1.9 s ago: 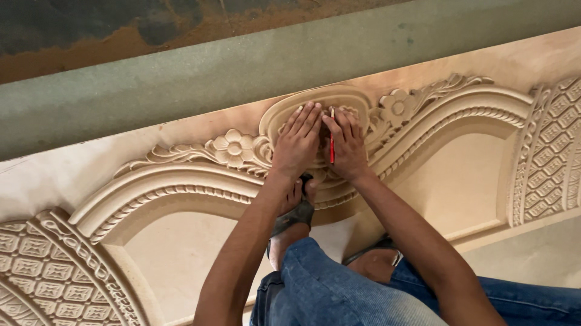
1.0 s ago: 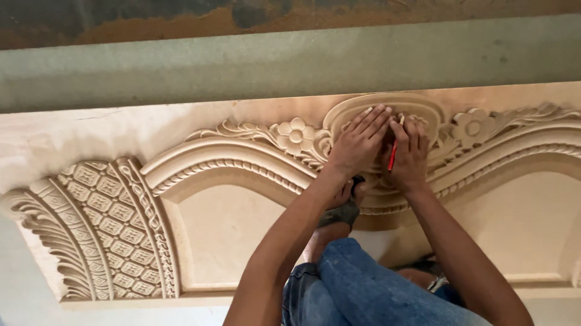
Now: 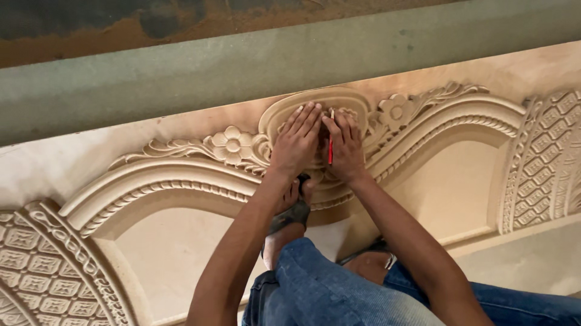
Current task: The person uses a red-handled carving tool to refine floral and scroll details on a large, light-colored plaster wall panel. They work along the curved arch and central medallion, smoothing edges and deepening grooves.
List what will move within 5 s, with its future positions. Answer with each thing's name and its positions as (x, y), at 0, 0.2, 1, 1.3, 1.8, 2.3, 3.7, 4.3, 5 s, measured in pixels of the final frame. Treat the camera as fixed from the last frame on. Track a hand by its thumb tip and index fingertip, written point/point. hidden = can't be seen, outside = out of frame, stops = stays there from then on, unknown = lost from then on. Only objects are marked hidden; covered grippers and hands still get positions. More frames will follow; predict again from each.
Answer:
red pencil-like carving tool: (330, 143) (331, 143) (332, 145) (339, 145) (440, 122) (426, 124) stops
left hand: (315, 131)/(322, 109) (315, 133)/(322, 110) (315, 137)/(321, 113) (322, 134)/(330, 110) (395, 117)/(405, 95) (391, 117)/(400, 95) stops
right hand: (326, 137)/(326, 116) (326, 137)/(327, 116) (326, 137)/(328, 117) (334, 137)/(334, 116) (437, 108)/(439, 104) (415, 105)/(421, 104) stops

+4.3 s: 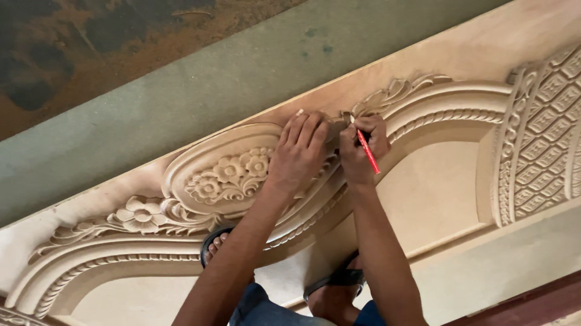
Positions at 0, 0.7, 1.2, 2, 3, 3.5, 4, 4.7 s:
red pencil-like carving tool: (366, 148) (364, 147) (369, 150) (382, 142) (393, 155) (388, 146) (374, 146) (370, 144)
left hand: (323, 144)/(325, 120) (321, 142)/(323, 119) (322, 145)/(324, 119) (324, 171)/(338, 151) (324, 177)/(340, 156) (324, 177)/(338, 157) (325, 175)/(341, 155) (324, 173)/(337, 153)
right hand: (352, 124)/(359, 124) (349, 125)/(356, 124) (358, 125)/(365, 123) (374, 125)/(374, 122) (390, 140)/(399, 124) (384, 134)/(398, 120) (370, 129)/(383, 118) (363, 128)/(378, 116)

